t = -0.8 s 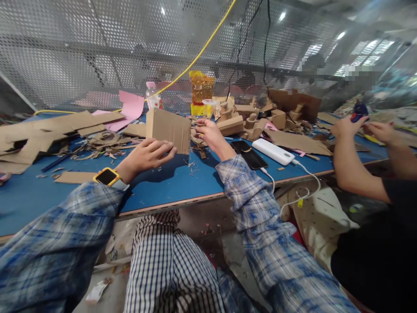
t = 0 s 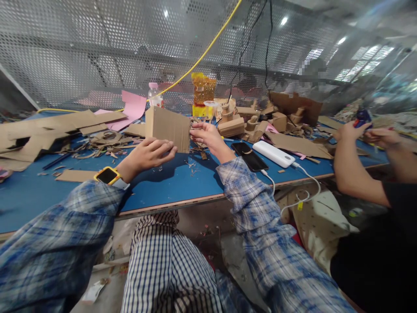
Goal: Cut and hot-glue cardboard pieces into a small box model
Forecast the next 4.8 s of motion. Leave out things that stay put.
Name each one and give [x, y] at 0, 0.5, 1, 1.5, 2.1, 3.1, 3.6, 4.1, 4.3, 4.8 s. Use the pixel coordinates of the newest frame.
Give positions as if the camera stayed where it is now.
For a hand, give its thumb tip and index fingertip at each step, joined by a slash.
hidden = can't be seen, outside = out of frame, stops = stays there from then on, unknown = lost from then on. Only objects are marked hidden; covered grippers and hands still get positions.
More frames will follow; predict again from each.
small cardboard box model: [168, 130] [169, 130] [168, 128] [168, 127] [169, 131] [164, 123] stops
left hand: [163, 153]/[177, 153] [165, 151]/[177, 152] [163, 152]/[178, 151] [163, 150]/[175, 150] [164, 152]/[176, 152] [161, 149]/[174, 146] stops
right hand: [189, 131]/[193, 127] [188, 131]/[198, 126] [191, 126]/[196, 123] [192, 127]/[192, 132] [195, 117]/[197, 125] [187, 131]/[191, 127] [185, 121]/[192, 134] [186, 131]/[190, 135] [189, 128]/[192, 133] [187, 125]/[193, 132]

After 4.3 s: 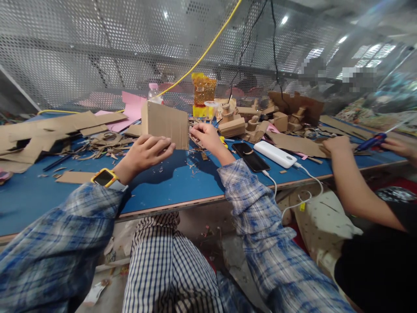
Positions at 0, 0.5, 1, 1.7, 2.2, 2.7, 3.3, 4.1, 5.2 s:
small cardboard box model: [166, 125] [165, 125] [165, 125] [165, 124] [166, 126] [165, 126] [167, 125] [166, 134] [174, 147]
left hand: [162, 149]/[174, 148] [162, 148]/[173, 148] [161, 149]/[174, 149] [161, 149]/[174, 148] [161, 151]/[176, 150] [162, 150]/[175, 150] [162, 149]/[173, 144] [163, 142]/[160, 131] unknown

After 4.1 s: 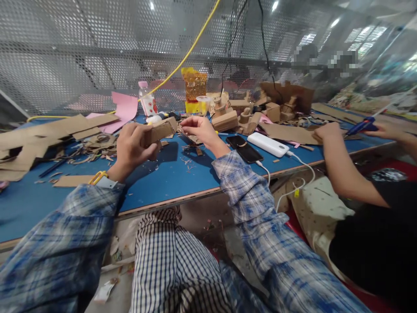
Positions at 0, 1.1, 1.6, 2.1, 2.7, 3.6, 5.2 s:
small cardboard box model: [158, 132] [167, 144] hidden hidden [165, 142] stops
right hand: [181, 128]/[181, 124] [176, 122]/[177, 128] [186, 108]/[184, 119] [183, 110]/[183, 119] [183, 117]/[187, 126] [178, 127]/[181, 131] [180, 128]/[181, 133]

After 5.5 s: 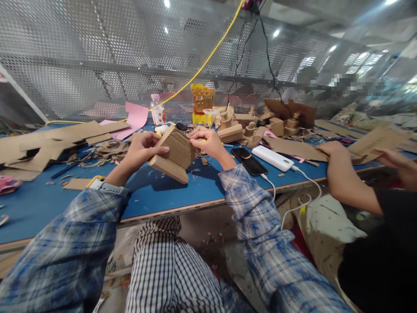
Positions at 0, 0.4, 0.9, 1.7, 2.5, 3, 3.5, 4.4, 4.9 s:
small cardboard box model: [174, 152] [175, 152] [173, 152] [177, 155] [167, 140] [168, 138] [169, 141] stops
right hand: [190, 141]/[190, 144] [190, 139]/[189, 143] [189, 138]/[192, 144] [184, 137]/[189, 140] [183, 158]/[176, 129] [181, 142]/[186, 140] [186, 141]/[190, 146] [187, 140]/[187, 145] [182, 142]/[185, 145]

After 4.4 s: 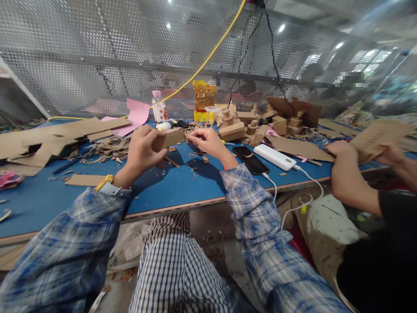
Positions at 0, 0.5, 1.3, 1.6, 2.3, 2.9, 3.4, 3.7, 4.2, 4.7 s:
small cardboard box model: [167, 139] [168, 140] [170, 139] [170, 140] [170, 142] [171, 142] [166, 136] [162, 130] [167, 131] [170, 134]
left hand: [165, 146]/[165, 136] [166, 147]/[167, 138] [165, 148]/[169, 138] [166, 148]/[169, 138] [166, 149]/[169, 140] [166, 149]/[169, 141] [164, 146]/[165, 138] [163, 147]/[172, 142] [164, 154]/[182, 151] [169, 156]/[181, 157]
right hand: [187, 137]/[188, 142] [183, 139]/[186, 142] [187, 130]/[192, 140] [185, 137]/[186, 138] [195, 127]/[195, 135] [185, 135]/[188, 142] [207, 120]/[207, 131] [192, 132]/[193, 133] [190, 138]/[190, 135] [191, 134]/[194, 141]

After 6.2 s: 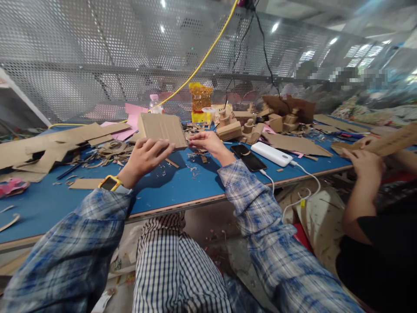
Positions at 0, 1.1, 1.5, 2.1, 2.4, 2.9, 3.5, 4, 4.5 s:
small cardboard box model: [163, 132] [155, 131] [157, 131] [159, 132] [158, 133] [159, 135] [159, 135] [173, 136] [173, 144]
left hand: [162, 151]/[174, 147] [158, 144]/[165, 140] [158, 146]/[167, 141] [160, 147]/[169, 143] [160, 148]/[169, 143] [160, 148]/[169, 144] [161, 148]/[170, 144] [168, 159]/[184, 156] [172, 151]/[143, 115]
right hand: [189, 143]/[190, 139] [196, 160]/[195, 160] [194, 159]/[195, 158] [192, 137]/[194, 146] [191, 145]/[194, 149] [192, 140]/[197, 146] [188, 138]/[199, 146] [188, 125]/[185, 136] [187, 140]/[187, 130]

